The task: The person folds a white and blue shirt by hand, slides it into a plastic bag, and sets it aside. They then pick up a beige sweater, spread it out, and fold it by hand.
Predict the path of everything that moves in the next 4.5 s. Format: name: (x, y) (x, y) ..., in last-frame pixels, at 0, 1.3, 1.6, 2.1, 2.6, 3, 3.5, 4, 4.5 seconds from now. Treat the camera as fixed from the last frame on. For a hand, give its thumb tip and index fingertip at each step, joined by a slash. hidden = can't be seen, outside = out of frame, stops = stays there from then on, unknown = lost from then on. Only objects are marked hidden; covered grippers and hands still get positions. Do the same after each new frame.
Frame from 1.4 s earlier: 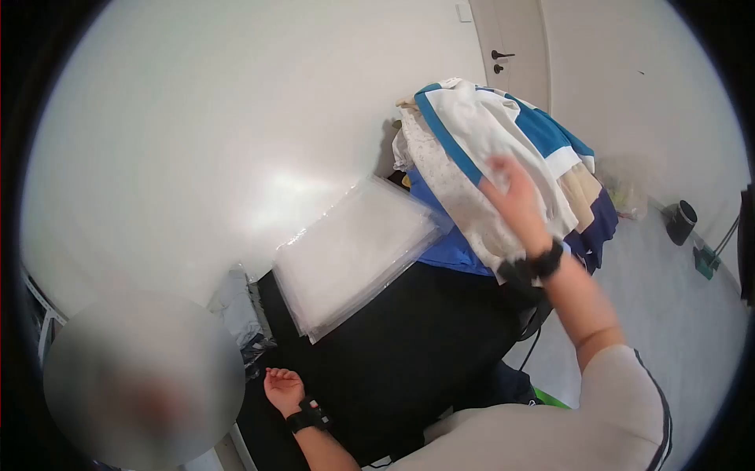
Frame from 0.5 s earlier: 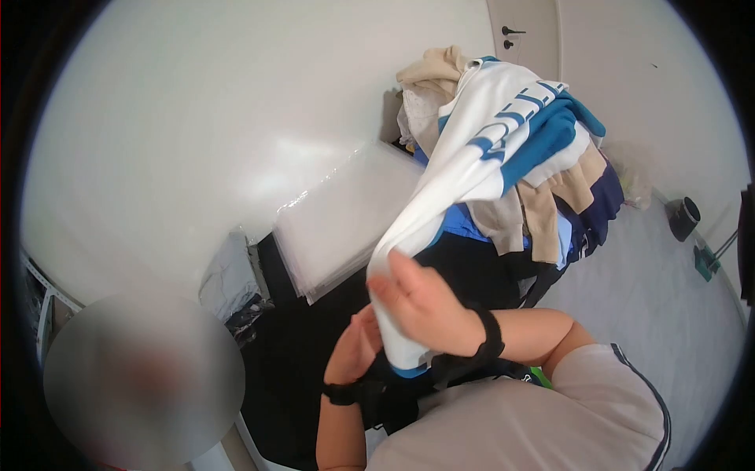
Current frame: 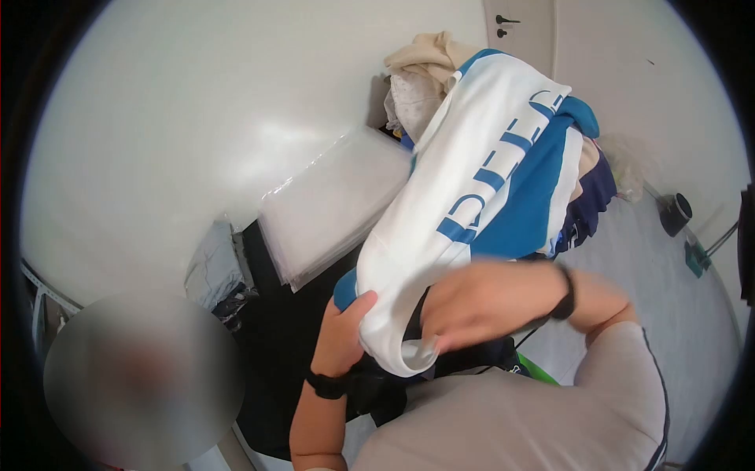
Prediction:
white and blue shirt: (484, 194) (268, 437) (270, 382) (353, 296) (358, 304) (346, 299) (363, 295) (361, 300) (363, 305)
right hand: (443, 346)/(438, 333) (457, 437)/(427, 439) (434, 377)/(420, 372) (475, 224)/(476, 218) (368, 217)/(362, 201) (358, 196)/(364, 185) (395, 187)/(398, 178) (389, 183)/(392, 180) (385, 191)/(385, 182)

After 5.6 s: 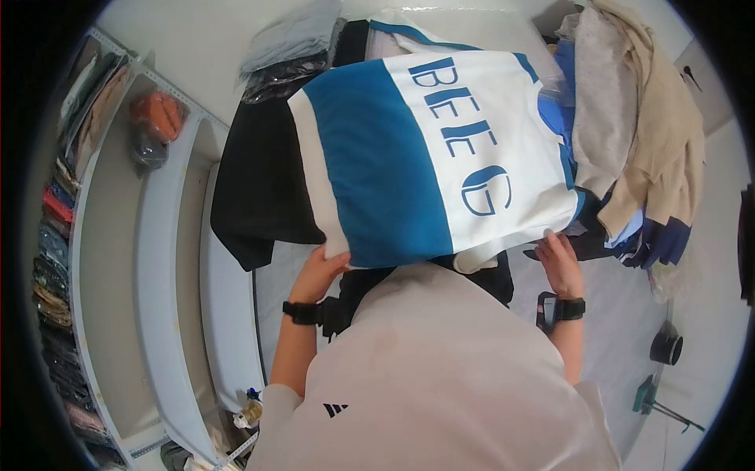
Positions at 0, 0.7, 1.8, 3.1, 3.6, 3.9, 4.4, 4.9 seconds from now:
white and blue shirt: (434, 159) (429, 173) (420, 141) (443, 148) (469, 150) (463, 147) (451, 141) (443, 138)
left hand: (347, 252)/(350, 243) (284, 260)/(299, 258) (293, 191)/(300, 187) (262, 108)/(260, 83) (447, 63)/(456, 49) (426, 41)/(417, 37) (393, 42)/(409, 30) (363, 56)/(364, 49)
right hand: (550, 234)/(541, 229) (555, 297)/(549, 263) (505, 257)/(507, 247) (577, 184)/(572, 178) (583, 194)/(572, 186) (582, 192)/(573, 189) (568, 191)/(576, 192) (566, 192)/(574, 190)

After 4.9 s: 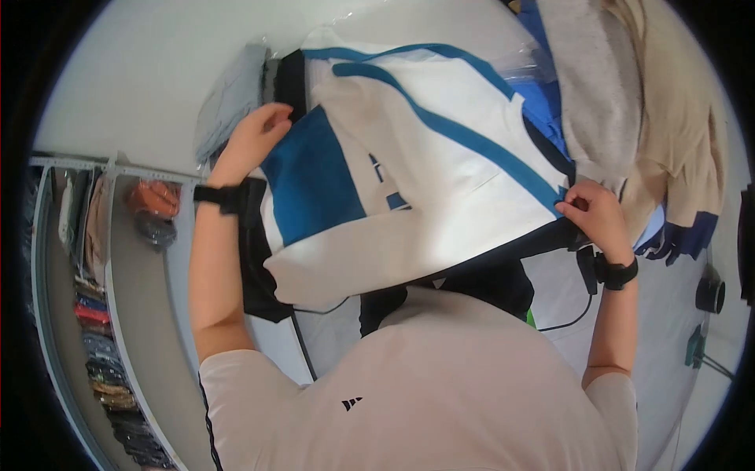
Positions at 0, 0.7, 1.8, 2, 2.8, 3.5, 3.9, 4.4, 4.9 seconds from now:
white and blue shirt: (407, 177) (389, 181) (410, 178) (409, 178) (381, 189) (377, 191) (356, 185) (389, 163) (388, 170)
left hand: (286, 124)/(287, 112) (275, 259)/(270, 259) (300, 65)/(296, 50) (235, 173)/(232, 161) (282, 294)/(288, 284) (273, 290)/(281, 274) (192, 290)/(189, 267) (242, 167)/(244, 158) (246, 172)/(244, 165)
right hand: (562, 210)/(572, 205) (561, 207)/(573, 206) (561, 211)/(577, 207) (561, 210)/(577, 207) (563, 205)/(575, 204) (563, 205)/(574, 204) (587, 200)/(591, 185) (398, 54)/(393, 39) (408, 11)/(409, 20)

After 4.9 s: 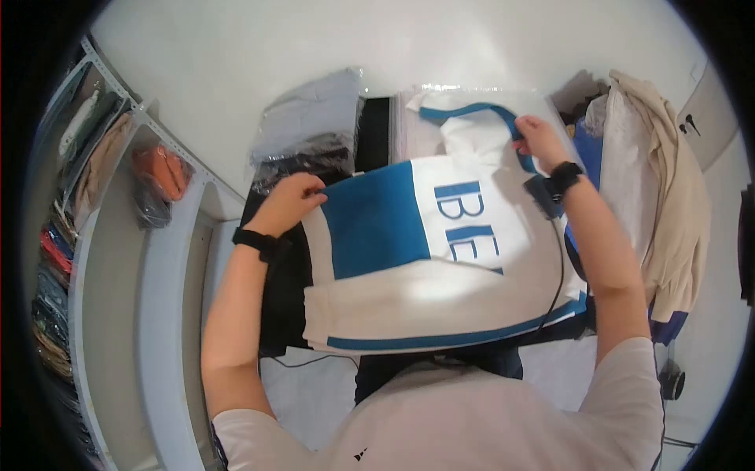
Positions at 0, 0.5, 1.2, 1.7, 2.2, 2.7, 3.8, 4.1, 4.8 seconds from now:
white and blue shirt: (446, 247) (453, 279) (475, 286) (484, 275) (465, 280) (444, 272) (438, 272) (431, 276) (441, 275)
left hand: (323, 199)/(321, 191) (325, 255)/(329, 250) (487, 245)/(515, 206) (444, 354)/(495, 334) (415, 350)/(426, 315) (318, 238)/(318, 226) (325, 258)/(312, 248) (313, 261)/(304, 248) (326, 269)/(338, 275)
right hand: (517, 119)/(512, 126) (568, 221)/(564, 232) (550, 232)/(542, 215) (575, 230)/(563, 205) (568, 230)/(550, 218) (554, 211)/(551, 215) (491, 307)/(476, 279) (449, 337)/(429, 299) (400, 323)/(395, 280)

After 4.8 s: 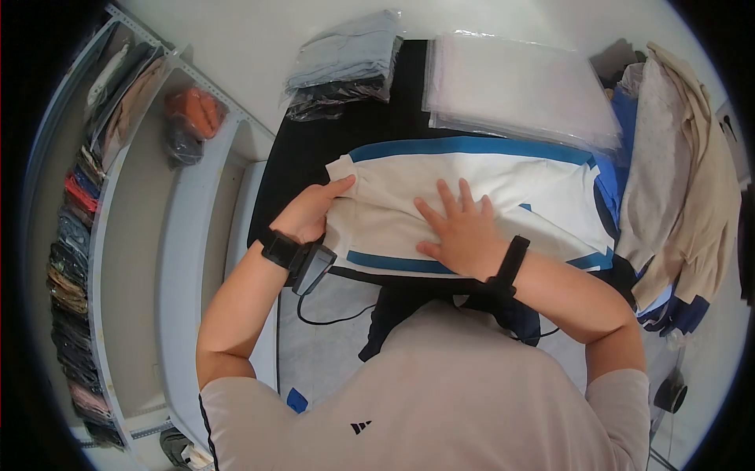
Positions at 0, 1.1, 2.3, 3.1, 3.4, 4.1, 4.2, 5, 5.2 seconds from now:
white and blue shirt: (470, 206) (528, 213) (531, 214) (533, 212) (528, 213) (521, 213) (519, 212) (521, 219) (519, 219)
left hand: (354, 180)/(365, 191) (514, 200)/(494, 185) (469, 208)/(473, 148) (443, 164)/(439, 161) (454, 183)/(453, 154) (469, 245)/(480, 203) (462, 274)/(489, 226) (443, 161)/(435, 152) (438, 160)/(433, 154)
right hand: (423, 245)/(422, 200) (544, 180)/(511, 184) (484, 288)/(491, 234) (493, 277)/(508, 235) (518, 196)/(531, 182) (499, 191)/(514, 169) (502, 194)/(523, 164) (470, 281)/(463, 259) (474, 285)/(463, 275)

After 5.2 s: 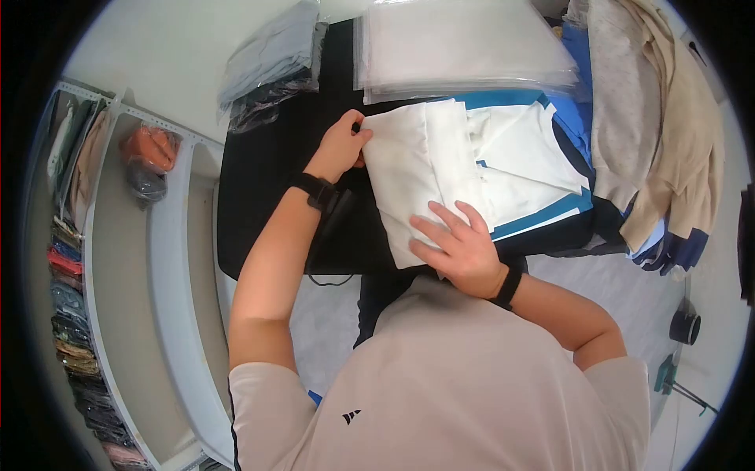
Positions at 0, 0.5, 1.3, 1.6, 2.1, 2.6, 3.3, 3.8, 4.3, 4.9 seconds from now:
white and blue shirt: (472, 174) (470, 168) (469, 168) (472, 169) (480, 165) (537, 170) (546, 157) (539, 160) (538, 157) (509, 193)
left hand: (374, 132)/(370, 127) (371, 137)/(369, 151) (356, 110)/(356, 107) (369, 104)/(365, 106) (385, 133)/(393, 144) (485, 74)/(492, 77) (552, 175)/(552, 136) (539, 215)/(560, 157) (514, 154)/(492, 122) (470, 209)/(445, 177)
right hand: (436, 254)/(419, 246) (415, 264)/(394, 254) (427, 243)/(422, 211) (439, 239)/(440, 210) (440, 258)/(436, 215) (499, 219)/(515, 169) (569, 194)/(548, 179) (625, 199)/(612, 210) (574, 172)/(571, 172) (548, 236)/(544, 219)

